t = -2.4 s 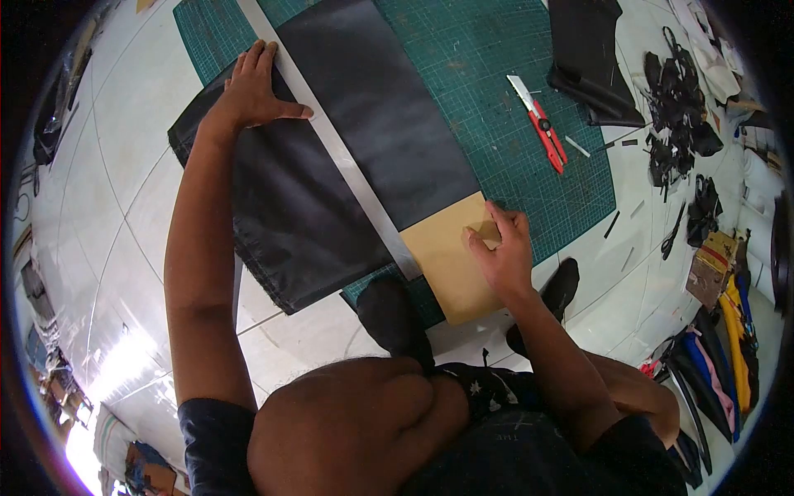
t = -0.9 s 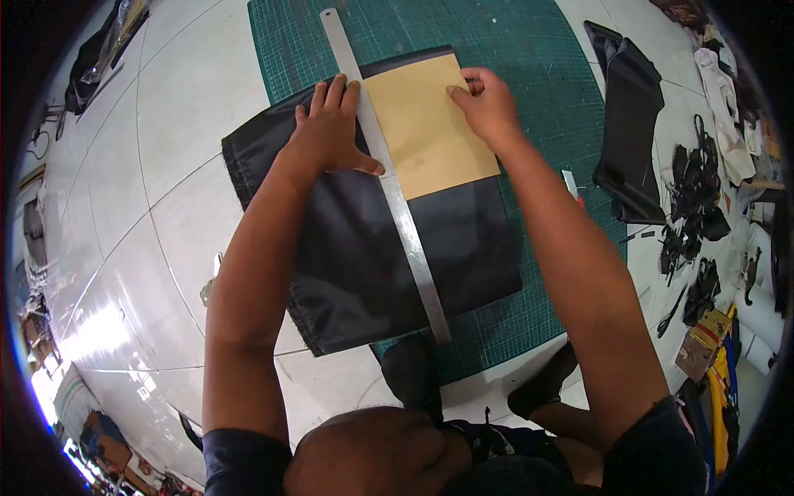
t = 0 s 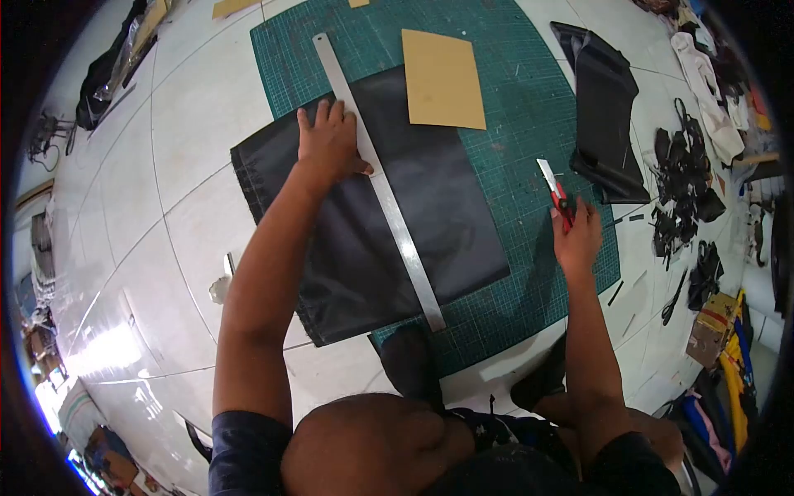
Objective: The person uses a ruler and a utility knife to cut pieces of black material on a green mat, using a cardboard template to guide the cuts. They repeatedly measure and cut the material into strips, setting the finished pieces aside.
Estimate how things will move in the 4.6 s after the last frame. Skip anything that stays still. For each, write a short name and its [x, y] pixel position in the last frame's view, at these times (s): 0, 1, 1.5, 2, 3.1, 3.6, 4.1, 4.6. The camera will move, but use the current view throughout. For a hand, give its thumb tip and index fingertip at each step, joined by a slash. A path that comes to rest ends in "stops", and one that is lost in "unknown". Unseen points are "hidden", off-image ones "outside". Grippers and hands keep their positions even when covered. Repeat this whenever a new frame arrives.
red utility knife: [557, 198] [383, 120] [359, 104] [395, 186] [528, 286] [538, 235] [497, 199] [656, 203]
wide black material strip: [440, 186] [440, 186] [440, 186] [440, 186] [440, 186] [470, 168] [433, 150] [644, 113]
left hand: [363, 172]/[346, 112] [380, 209]/[351, 126] [379, 208]/[358, 125] [381, 208]/[352, 122] [374, 90]/[351, 62] [386, 85]/[379, 82] [316, 83]/[313, 74] outside
right hand: [560, 208]/[579, 197] [387, 150]/[401, 139] [356, 125]/[374, 118] [400, 224]/[412, 206] [503, 283]/[512, 284] [505, 249]/[528, 238] [468, 235]/[488, 199] [628, 201]/[639, 189]

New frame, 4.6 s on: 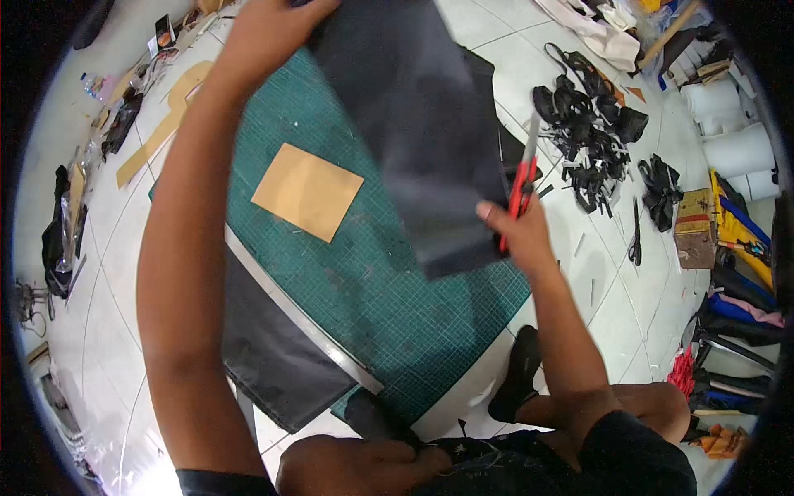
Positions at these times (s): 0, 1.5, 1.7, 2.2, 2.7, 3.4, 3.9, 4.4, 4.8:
long steel ruler: [289, 308] [269, 290] [262, 298] [262, 305] stops
red utility knife: [522, 186] [356, 362] [340, 371] [368, 325] [372, 341] [367, 343] [324, 331] [321, 327] [326, 320]
large black material sheet: [270, 347] [270, 347] [270, 347] [270, 347] [262, 333] stops
wide black material strip: [416, 130] [442, 141] stops
left hand: [325, 3]/outside [258, 303]/[246, 286] [246, 306]/[233, 288] [246, 321]/[231, 307] [266, 398]/[254, 393] stops
right hand: [481, 208]/[499, 182] [360, 384]/[369, 366] [342, 393]/[349, 370] [362, 355]/[372, 345] [360, 374]/[376, 359] [361, 370]/[376, 359] [332, 357]/[340, 343] [323, 357]/[336, 339] [322, 354]/[335, 328]

